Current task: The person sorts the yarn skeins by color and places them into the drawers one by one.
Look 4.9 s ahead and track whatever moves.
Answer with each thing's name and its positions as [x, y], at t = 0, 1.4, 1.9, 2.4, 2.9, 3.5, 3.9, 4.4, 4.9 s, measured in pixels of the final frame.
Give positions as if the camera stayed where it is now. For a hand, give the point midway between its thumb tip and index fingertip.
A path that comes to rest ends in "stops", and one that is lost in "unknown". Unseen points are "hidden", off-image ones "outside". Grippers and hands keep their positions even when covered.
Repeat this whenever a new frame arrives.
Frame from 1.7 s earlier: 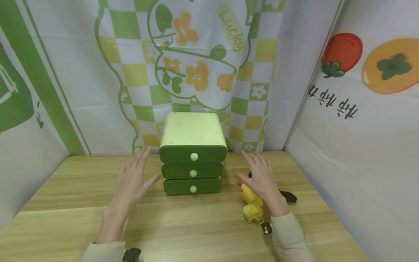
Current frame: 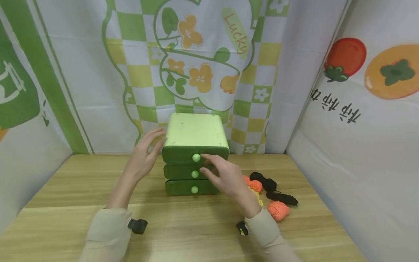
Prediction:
green top drawer with round knob: [196, 154] [196, 156] [196, 156] [196, 161] [195, 165] stops
right hand: [196, 163] [187, 159] [188, 161] [188, 166] [188, 174] [187, 178] [188, 179] [188, 179] [197, 179]

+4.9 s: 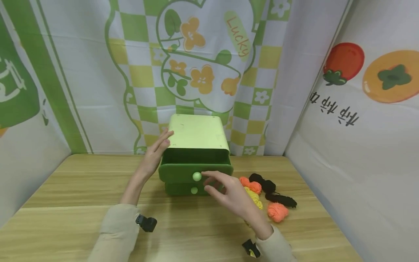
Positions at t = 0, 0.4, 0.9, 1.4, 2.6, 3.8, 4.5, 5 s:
right hand: [198, 180] [207, 181] [215, 184] [225, 190] [240, 206] [244, 212] stops

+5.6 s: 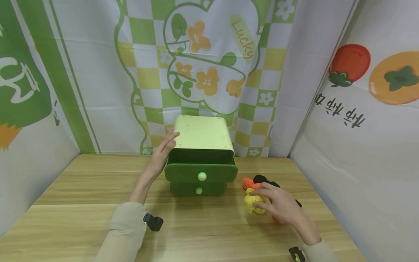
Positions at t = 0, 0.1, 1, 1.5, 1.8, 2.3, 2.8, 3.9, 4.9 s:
yellow yarn skein: [255, 202] [254, 200] [250, 174] [245, 161] [240, 157] [227, 155] [219, 156] [203, 157] [204, 163]
right hand: [244, 198] [244, 197] [242, 174] [237, 161] [232, 158] [220, 155] [211, 154] [197, 155] [197, 152]

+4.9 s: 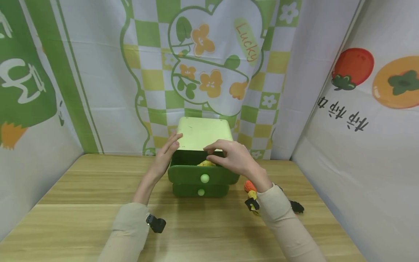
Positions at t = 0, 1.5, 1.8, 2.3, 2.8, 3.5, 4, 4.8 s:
right hand: [200, 154] [232, 157] [239, 161] [246, 171] [246, 182] [249, 192] [250, 197] [252, 204]

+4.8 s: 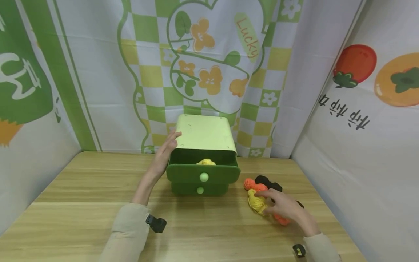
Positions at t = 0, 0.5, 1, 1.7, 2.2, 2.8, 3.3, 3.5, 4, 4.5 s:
yellow yarn skein: [257, 202] [257, 205] [258, 206] [257, 207] [257, 207] [257, 205] [258, 196] [257, 192] [255, 183] [253, 171]
right hand: [251, 202] [250, 204] [251, 205] [253, 203] [253, 203] [253, 200] [254, 192] [253, 188] [252, 180] [250, 170]

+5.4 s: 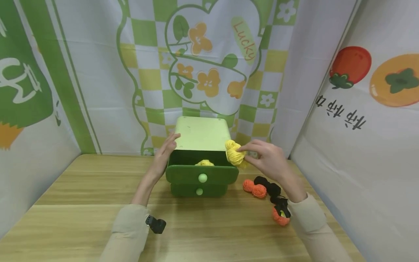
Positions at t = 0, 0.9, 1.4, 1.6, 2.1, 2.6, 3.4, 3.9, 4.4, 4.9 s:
yellow yarn skein: [235, 153] [217, 155] [217, 159] stops
right hand: [234, 154] [217, 156] [218, 158] [218, 155] [216, 159] [213, 159] [208, 175] [201, 182] [197, 182] [198, 179]

